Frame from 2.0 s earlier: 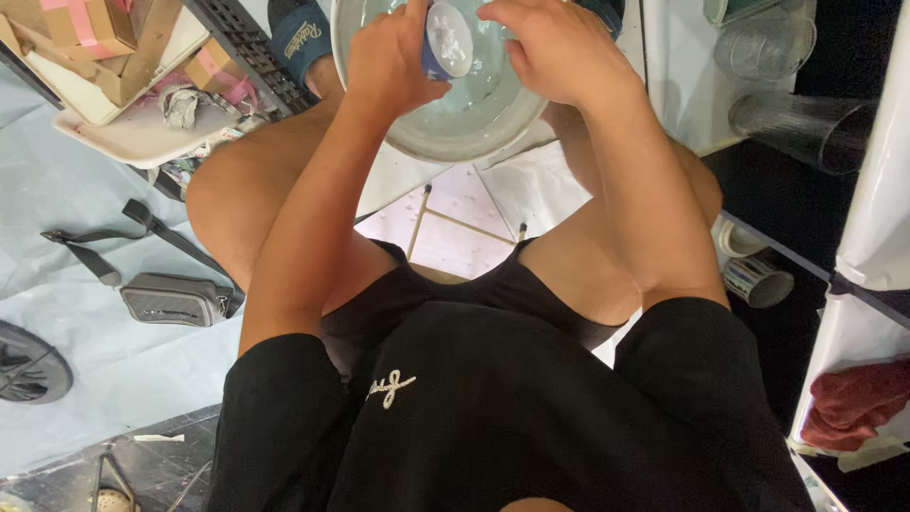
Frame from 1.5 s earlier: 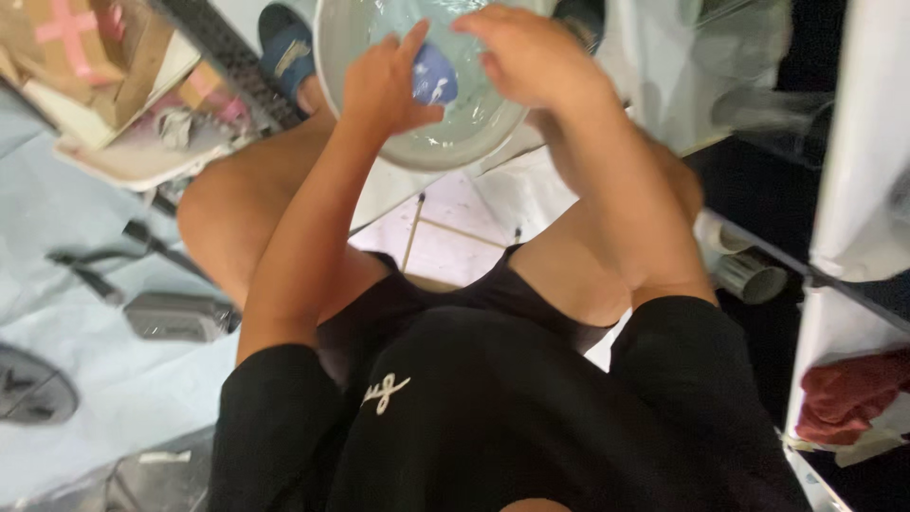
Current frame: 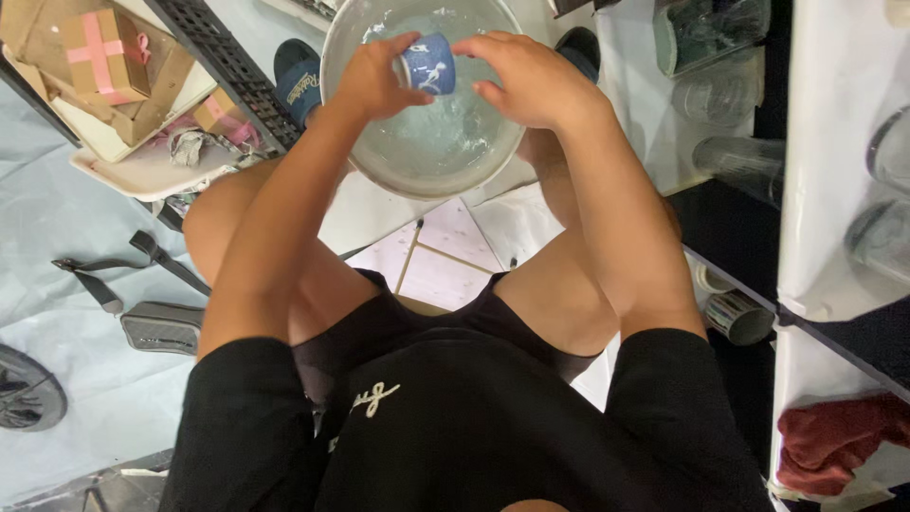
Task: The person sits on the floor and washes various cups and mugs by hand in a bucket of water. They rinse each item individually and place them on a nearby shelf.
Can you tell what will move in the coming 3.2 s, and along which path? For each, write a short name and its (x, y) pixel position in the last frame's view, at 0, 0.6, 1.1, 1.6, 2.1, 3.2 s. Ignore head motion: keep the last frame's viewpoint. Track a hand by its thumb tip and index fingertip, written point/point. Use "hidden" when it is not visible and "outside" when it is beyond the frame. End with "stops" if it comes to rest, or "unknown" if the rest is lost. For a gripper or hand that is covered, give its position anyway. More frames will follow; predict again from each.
blue cup with white pattern: (429, 65) (442, 83) (433, 88) (424, 72) (429, 90) (445, 85)
left hand: (429, 103)/(415, 36) (430, 120)/(417, 60) (443, 96)/(415, 47) (438, 52)/(406, 41) (413, 47)/(400, 68) (411, 102)/(417, 56)
right hand: (477, 89)/(455, 46) (443, 129)/(411, 36) (428, 134)/(411, 52) (409, 114)/(417, 32) (450, 83)/(425, 47) (455, 80)/(448, 90)

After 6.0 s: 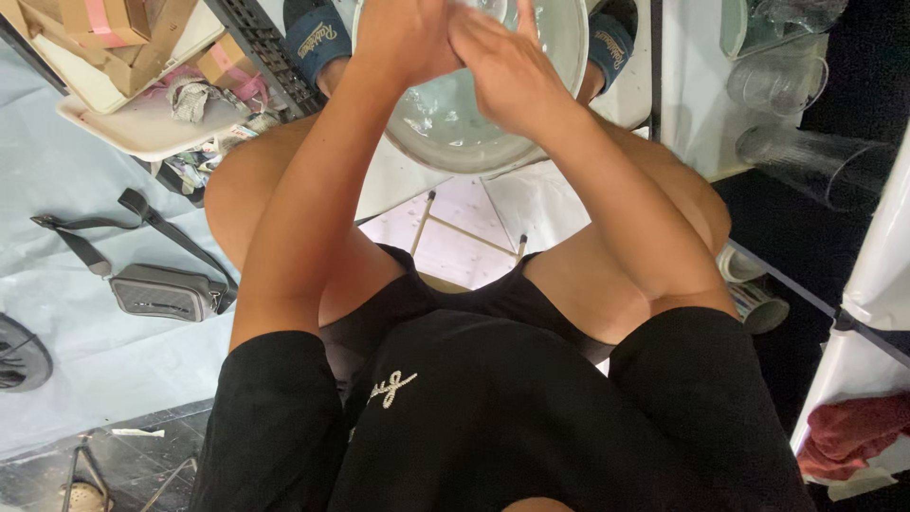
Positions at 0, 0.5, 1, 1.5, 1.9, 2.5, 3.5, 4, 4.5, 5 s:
blue cup with white pattern: (476, 11) (468, 23) (477, 10) (471, 8) (469, 3) (476, 10) (433, 60) (444, 76) (439, 63) (434, 24)
right hand: (491, 59)/(457, 39) (492, 68)/(455, 38) (484, 77)/(456, 57) (489, 81)/(457, 56) (494, 80)/(440, 48) (519, 64)/(471, 35) (526, 71)/(484, 28) (518, 67)/(483, 24) (516, 62)/(497, 12) (507, 60)/(491, 12)

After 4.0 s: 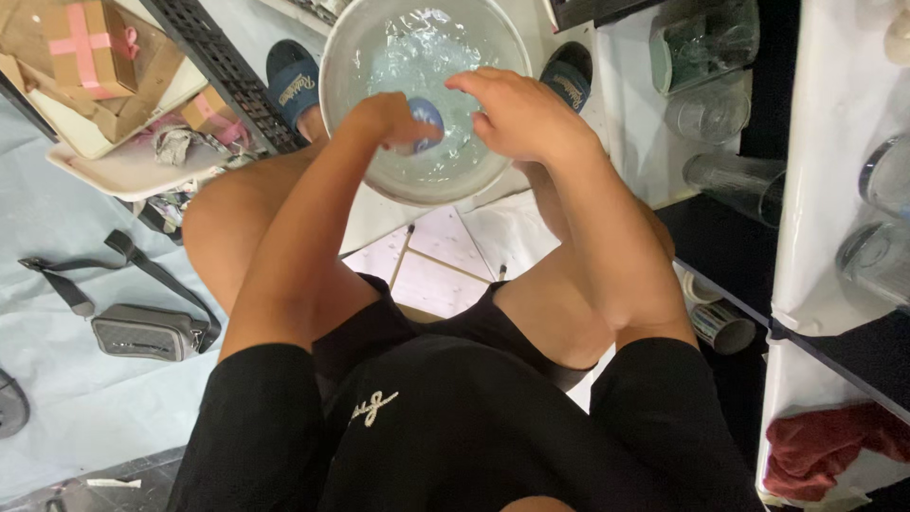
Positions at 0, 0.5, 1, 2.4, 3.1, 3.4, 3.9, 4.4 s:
blue cup with white pattern: (422, 124) (422, 103) (418, 73) (453, 44) (458, 45) (456, 54) (446, 70) (416, 86)
left hand: (435, 139)/(399, 128) (421, 80)/(431, 115) (438, 99)/(399, 59) (445, 98)/(457, 25) (453, 86)/(455, 23) (453, 89)/(459, 16) (452, 105)/(458, 33) (401, 103)/(415, 46)
right hand: (483, 118)/(450, 82) (481, 114)/(461, 72) (472, 112)/(456, 72) (471, 116)/(447, 102) (481, 110)/(446, 83) (484, 107)/(451, 69) (492, 112)/(451, 88) (487, 116)/(446, 90)

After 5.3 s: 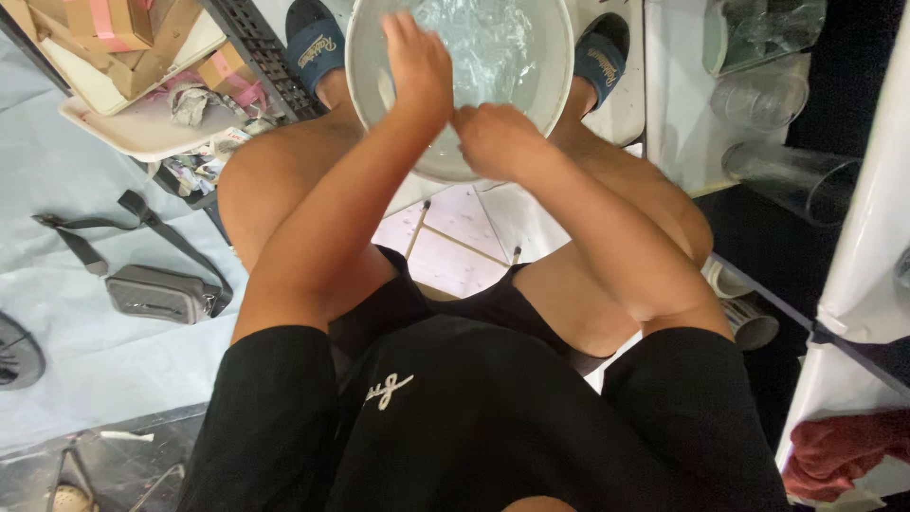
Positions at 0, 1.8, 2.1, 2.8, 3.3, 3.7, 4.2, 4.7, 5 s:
small white bowl with blue checkered rim: hidden hidden hidden hidden (688, 332) (607, 298) (564, 184) (520, 25) (505, 59)
left hand: (423, 88)/(418, 55) (625, 419)/(674, 417) (618, 416)/(665, 412) (612, 398)/(652, 391) (628, 348)/(650, 295) (586, 322)/(599, 232) (553, 217)/(543, 131) (489, 30)/(484, 13) (488, 39)/outside

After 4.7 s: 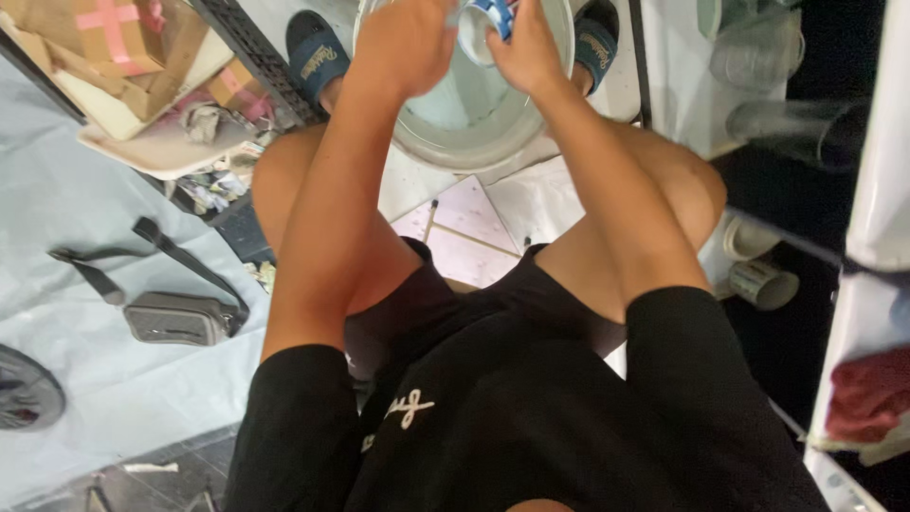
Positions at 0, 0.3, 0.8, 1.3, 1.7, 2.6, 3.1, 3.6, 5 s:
small white bowl with blue checkered rim: (485, 24) (479, 58) (471, 34) (475, 25) (472, 33) (467, 13) (464, 29) (455, 40) (464, 41)
left hand: (453, 31)/(448, 16) (453, 40)/(447, 3) (460, 89)/outside (483, 72)/outside (482, 74)/outside (476, 71)/outside (480, 62)/outside (462, 84)/(448, 5) (446, 91)/(441, 19)
right hand: (492, 31)/outside (488, 49)/(502, 30) (480, 22)/(472, 15) (501, 81)/(467, 16) (507, 80)/(470, 40) (477, 66)/(463, 49) (468, 46)/(455, 55) (455, 58)/(455, 62) (490, 74)/(466, 70)

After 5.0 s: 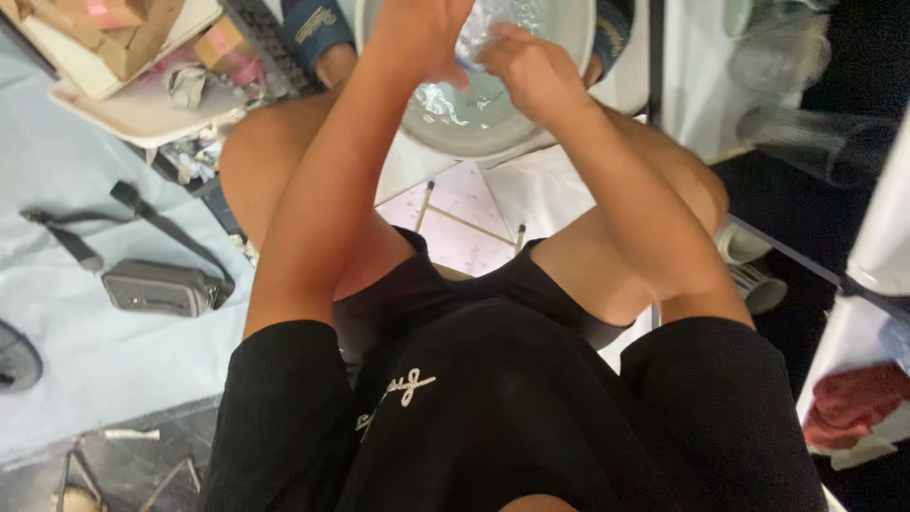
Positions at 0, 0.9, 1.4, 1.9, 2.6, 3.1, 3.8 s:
small white bowl with blue checkered rim: (485, 31) (472, 46) (472, 33) (476, 21) (474, 26) (477, 26) (485, 59)
left hand: (461, 81)/(463, 6) (459, 94)/outside (457, 79)/(457, 4) (463, 66)/outside (455, 65)/outside (475, 60)/outside (459, 49)/(482, 17)
right hand: (508, 68)/(485, 62) (489, 99)/(467, 79) (489, 101)/(458, 71) (489, 95)/(452, 61) (505, 74)/(461, 59) (501, 23)/outside (503, 35)/(493, 14)

